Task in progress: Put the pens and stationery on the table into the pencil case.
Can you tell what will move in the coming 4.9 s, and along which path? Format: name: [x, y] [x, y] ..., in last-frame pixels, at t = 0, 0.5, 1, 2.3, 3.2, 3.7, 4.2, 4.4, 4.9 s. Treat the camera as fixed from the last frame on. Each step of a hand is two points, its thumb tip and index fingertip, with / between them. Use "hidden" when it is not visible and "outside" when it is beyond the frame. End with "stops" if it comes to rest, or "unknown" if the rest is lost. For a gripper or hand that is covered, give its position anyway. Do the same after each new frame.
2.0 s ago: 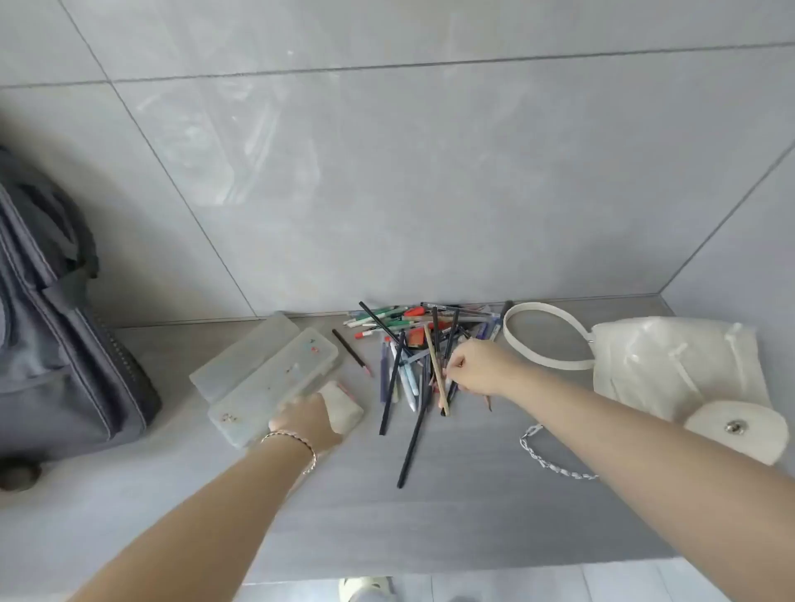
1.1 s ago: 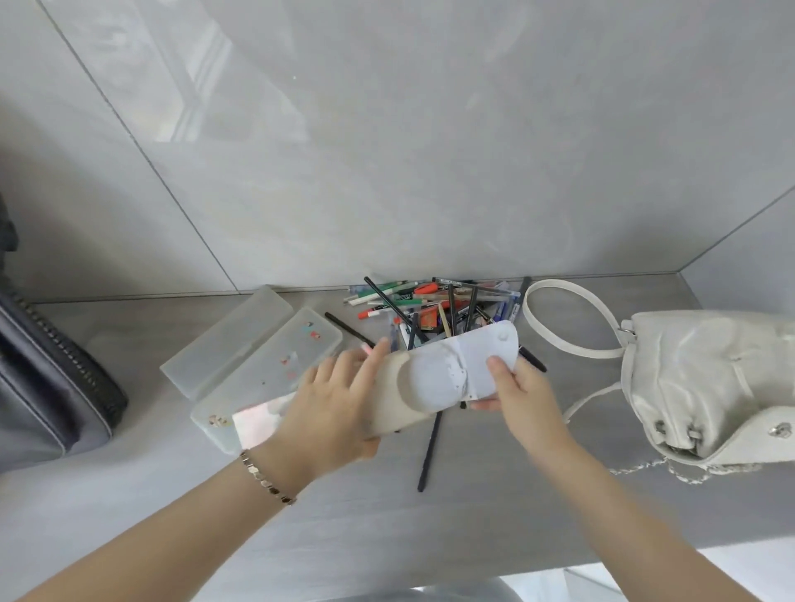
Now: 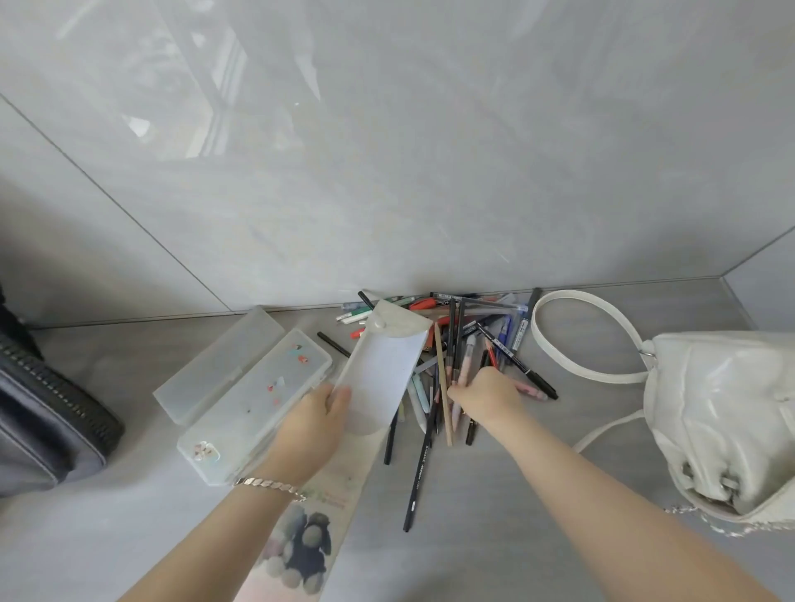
sliding pencil case with cartoon sheep: [338, 453] [339, 454] [350, 469] [389, 474] [378, 495] [355, 476] [275, 472] [268, 475] [253, 473]
black twin-tip marker: [517, 361] [517, 361] [517, 361] [517, 361] [517, 361] [514, 399] [412, 404] [363, 406] [339, 427]
peach pen with clear cap: [462, 379] [520, 331] [510, 325] [408, 416] [429, 426] [391, 423] [303, 414] [295, 415] [282, 402]
white pen with blue cap: hidden hidden hidden [430, 409] [415, 413] [408, 416] [316, 407] [310, 406] [296, 393]
grey pen with black cap: hidden hidden hidden [373, 395] [344, 406] stops
left hand: [342, 383]/[335, 414] [340, 387]/[335, 419] [349, 400]/[341, 433] [380, 407]/[376, 422] [383, 416]/[372, 440] [348, 392]/[347, 426] [248, 400]/[254, 442] [239, 404]/[245, 440] [224, 394]/[236, 433]
right hand: [454, 386]/[461, 410] [515, 343]/[515, 353] [493, 341]/[500, 355] [391, 420]/[400, 431] [423, 427]/[431, 440] [514, 395]/[511, 380] [414, 395]/[404, 373] [352, 392]/[370, 370] [358, 404]/[340, 393]

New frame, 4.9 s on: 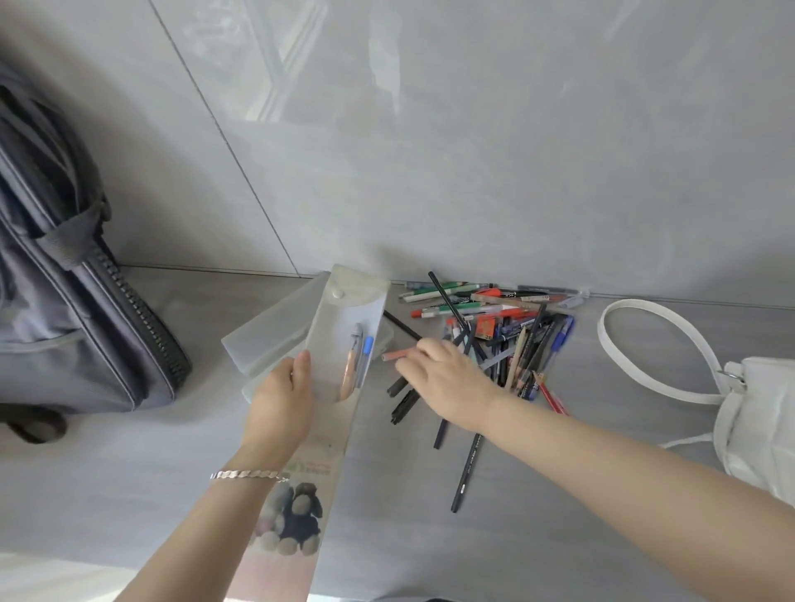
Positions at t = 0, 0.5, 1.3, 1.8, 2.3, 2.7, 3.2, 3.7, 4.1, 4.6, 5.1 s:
sliding pencil case with cartoon sheep: [317, 428] [408, 457] [388, 418] [376, 427] [379, 430] [377, 433] [428, 473] [438, 485] [445, 477] [430, 463] [426, 460]
black twin-tip marker: [412, 397] [465, 385] [415, 354] [406, 365] [412, 372] [409, 373] [474, 429] [469, 425] [466, 422] [462, 419] [458, 417]
peach pen with clear cap: [350, 366] [444, 423] [423, 367] [412, 375] [415, 381] [412, 380] [469, 442] [468, 433] [467, 427] [465, 418] [462, 417]
white pen with blue cap: [364, 360] [392, 360] [437, 361] [426, 370] [430, 374] [427, 375] hidden hidden hidden [486, 407] [484, 406]
grey pen with black cap: [402, 384] [449, 378] [399, 356] [388, 368] [391, 372] [389, 371] [451, 395] [446, 390] [442, 386] [437, 381] [435, 378]
white translucent pen: hidden hidden hidden hidden [494, 337] [518, 304] hidden hidden hidden [462, 389] [459, 389]
red-capped pen: hidden hidden hidden hidden [576, 359] [601, 339] [478, 423] [473, 428] [471, 412] [450, 377] [447, 376]
red gel pen with printed clear barrel: hidden hidden hidden hidden [527, 320] [557, 292] [559, 359] [552, 351] [548, 345] [569, 376] [559, 433]
frosted clear pen: hidden hidden hidden hidden hidden hidden [586, 365] [582, 380] [578, 393] [572, 413] [574, 453]
black charcoal pencil: hidden hidden hidden [578, 343] [631, 482] stops
left hand: [299, 349]/[303, 388] [403, 375]/[398, 412] [374, 342]/[373, 379] [362, 351]/[362, 389] [367, 357]/[369, 392] [368, 355]/[366, 394] [433, 386]/[419, 424] [445, 387]/[437, 430] [448, 385]/[438, 424] [420, 380]/[416, 420] [422, 379]/[416, 417]
right hand: [420, 380]/[405, 367] [453, 343]/[470, 322] [509, 312]/[496, 288] [518, 310]/[500, 286] [522, 337]/[497, 305] [539, 309]/[541, 317] [503, 430]/[505, 421] [469, 442]/[470, 394] [464, 431]/[469, 394] [609, 287]/[579, 300] [543, 386]/[518, 395]

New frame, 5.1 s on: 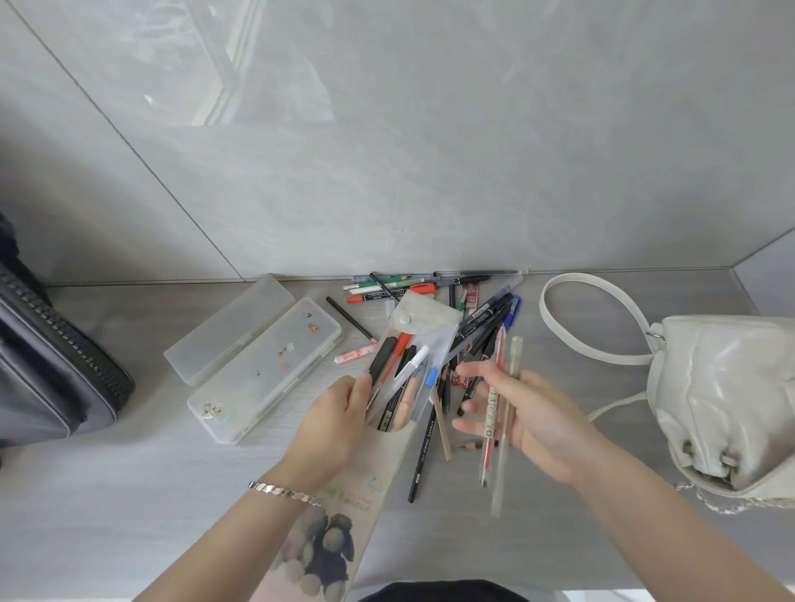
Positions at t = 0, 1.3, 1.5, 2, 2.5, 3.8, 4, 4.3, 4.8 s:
sliding pencil case with cartoon sheep: [373, 449] [386, 459] [379, 449] [391, 454] [392, 454] [378, 430] [372, 412] [368, 405] [369, 412]
grey pen with black cap: [378, 367] [402, 364] [393, 365] [405, 362] [400, 367] [384, 348] [368, 335] [368, 329] [369, 336]
white translucent pen: [401, 376] [408, 371] [409, 370] [423, 362] hidden hidden hidden hidden hidden
red-capped pen: [389, 365] [404, 367] [407, 368] [416, 363] hidden hidden hidden hidden hidden
red gel pen with printed clear barrel: [492, 407] [430, 366] [429, 369] [435, 394] [438, 359] [403, 366] [386, 353] stops
frosted clear pen: [506, 425] [532, 385] [517, 378] [478, 338] [450, 383] [422, 372] [413, 345] hidden hidden
black gel pen: hidden hidden hidden hidden hidden hidden hidden [484, 312] [491, 295]
blue pen with frosted cap: hidden hidden hidden hidden hidden [500, 291] [505, 291] [505, 289] [515, 260]
left hand: [364, 370]/[361, 408] [385, 365]/[378, 407] [377, 359]/[366, 401] [388, 366]/[383, 408] [386, 367]/[378, 408] [366, 348]/[371, 388] [349, 338]/[362, 375] [349, 333]/[355, 373] [350, 336]/[354, 375]
right hand: [475, 364]/[452, 375] [462, 389]/[379, 344] [445, 399]/[391, 358] [499, 287]/[494, 265] [444, 363]/[451, 347] [431, 342]/[423, 331] [494, 293]/[492, 308] [476, 294]/[490, 305] [498, 263]/[498, 281]

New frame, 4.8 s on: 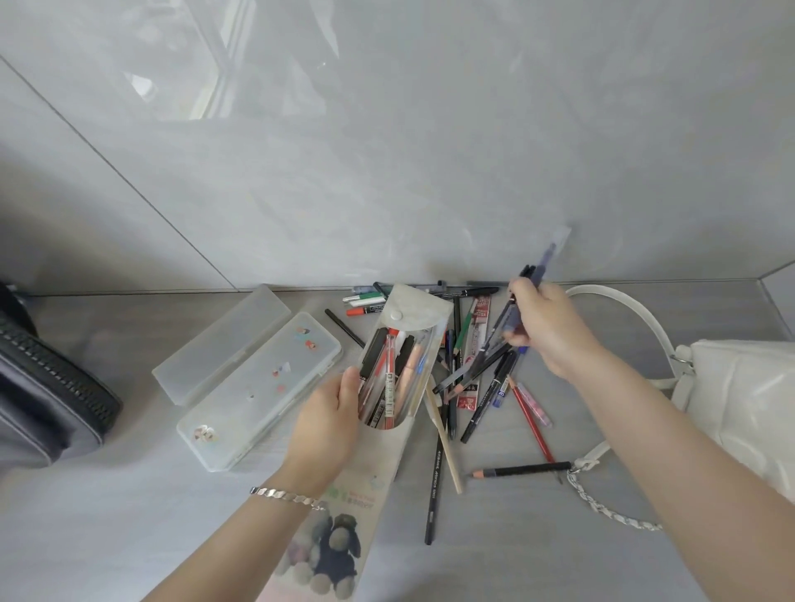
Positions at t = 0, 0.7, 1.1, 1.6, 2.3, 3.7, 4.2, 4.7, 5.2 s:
sliding pencil case with cartoon sheep: [370, 447] [398, 477] [394, 476] [363, 463] [360, 475] [349, 468] [349, 479] [383, 480] [381, 489]
grey pen with black cap: [370, 361] [402, 380] [399, 380] hidden hidden hidden hidden hidden hidden
red gel pen with printed clear barrel: [390, 379] [421, 420] [420, 416] hidden hidden hidden hidden hidden hidden
black gel pen: [503, 317] [425, 404] [420, 396] [389, 389] [384, 403] [367, 400] [368, 405] hidden hidden
blue pen with frosted cap: [532, 283] [492, 346] [476, 385] [412, 397] [404, 413] [378, 402] [380, 402] hidden hidden
blue ballpoint pen: [508, 372] [508, 372] [516, 365] [522, 360] [550, 313] [392, 404] [395, 406] [401, 418] [408, 431]
black marker with white lettering: [488, 397] hidden hidden [487, 394] [496, 347] [350, 381] [352, 386] [384, 379] [379, 387]
red and white refill packet: hidden hidden hidden [476, 355] [476, 355] [474, 354] [492, 354] [418, 390] [432, 399]
clear pen with black tip: hidden hidden hidden hidden hidden [499, 354] [526, 362] [441, 406] [520, 401]
left hand: [349, 361]/[354, 405] [379, 382]/[382, 430] [372, 380]/[374, 430] [338, 373]/[358, 418] [341, 384]/[345, 432] [326, 381]/[329, 429] [327, 386]/[338, 431] [361, 382]/[376, 425] [360, 389]/[360, 439]
right hand: [511, 281]/[511, 303] [460, 336]/[494, 300] [469, 353]/[496, 305] [521, 344]/[530, 341] [532, 293]/[537, 313] [472, 345]/[486, 339] [490, 348]/[493, 342] [411, 415]/[414, 434] [508, 367]/[522, 324]

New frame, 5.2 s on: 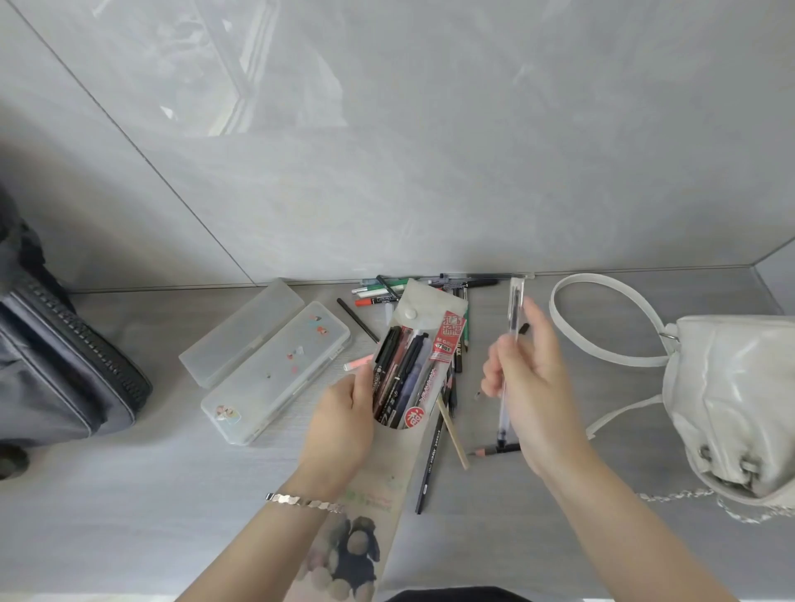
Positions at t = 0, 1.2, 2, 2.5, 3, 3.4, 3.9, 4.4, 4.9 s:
sliding pencil case with cartoon sheep: [385, 447] [391, 472] [386, 479] [385, 477] [402, 476] [403, 478] [405, 469] [399, 470] [403, 461]
blue ballpoint pen: [407, 387] hidden hidden hidden hidden hidden hidden hidden [460, 404]
black marker with white lettering: [384, 364] [408, 387] [398, 398] [398, 386] [412, 388] [413, 387] [414, 386] [415, 385] [410, 375]
red and white refill packet: [432, 370] [463, 410] [439, 420] [433, 415] [448, 427] [444, 433] [446, 423] [452, 419] [440, 392]
clear pen with black tip: [509, 362] [442, 400] [422, 411] [421, 405] hidden hidden hidden hidden hidden
left hand: [366, 359]/[366, 402] [384, 375]/[376, 419] [374, 391]/[370, 439] [372, 386]/[362, 432] [390, 391]/[379, 435] [393, 391]/[383, 437] [397, 378]/[387, 417] [393, 381]/[382, 426] [390, 369]/[390, 421]
right hand: [498, 333]/[509, 293] [467, 362]/[471, 311] [448, 374]/[466, 390] [447, 366]/[448, 342] [468, 355]/[464, 326] [441, 338]/[446, 326] [448, 344]/[433, 334] [464, 394]/[452, 363] [457, 365]/[524, 307]

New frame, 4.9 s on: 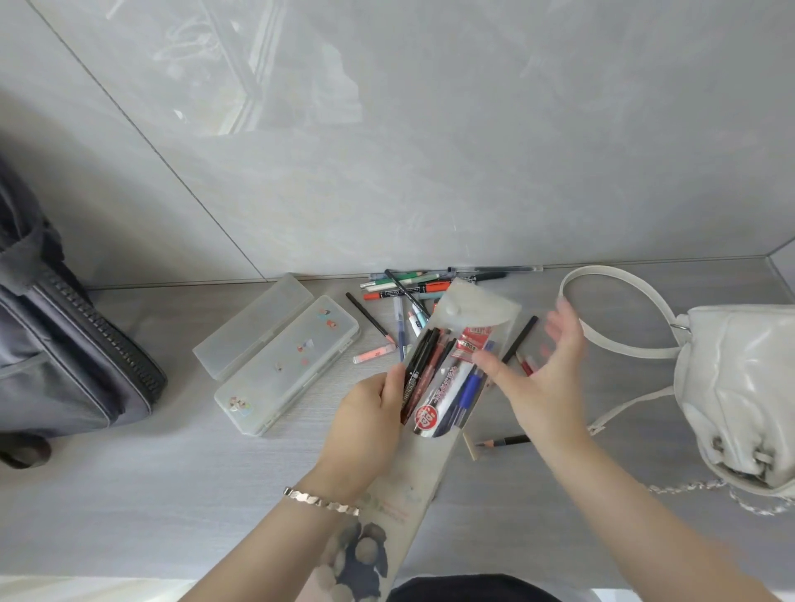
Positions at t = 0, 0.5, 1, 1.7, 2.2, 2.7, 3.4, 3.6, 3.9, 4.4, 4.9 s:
sliding pencil case with cartoon sheep: [412, 449] [422, 447] [439, 395] [431, 392] [427, 386] [413, 379] [400, 413] [388, 429] [388, 445] [409, 442] [419, 439]
blue ballpoint pen: [468, 393] [479, 410] [504, 395] hidden hidden hidden hidden hidden hidden hidden hidden
black marker with white lettering: [419, 365] [444, 360] [485, 343] hidden hidden hidden hidden hidden hidden hidden hidden
red and white refill packet: [448, 382] [472, 385] [506, 368] [505, 373] [505, 374] [490, 349] [492, 414] [478, 444] [472, 462] hidden hidden
left hand: [399, 360]/[399, 411] [432, 358]/[427, 387] [398, 461]/[366, 386] [397, 452]/[369, 377] [394, 444]/[366, 370] [423, 430]/[384, 348] [393, 458]/[381, 368] [369, 460]/[376, 378] [373, 479]/[384, 390] [368, 482]/[398, 410] [370, 472]/[417, 401]
right hand: [466, 355]/[533, 298] [468, 348]/[468, 335] [509, 336]/[521, 326] [491, 324]/[531, 333] [495, 334]/[526, 327] [491, 317]/[505, 310] [479, 390]/[471, 331] [487, 446]/[464, 415] [489, 440]/[477, 424] [475, 446]/[463, 437] [477, 455]/[476, 453]

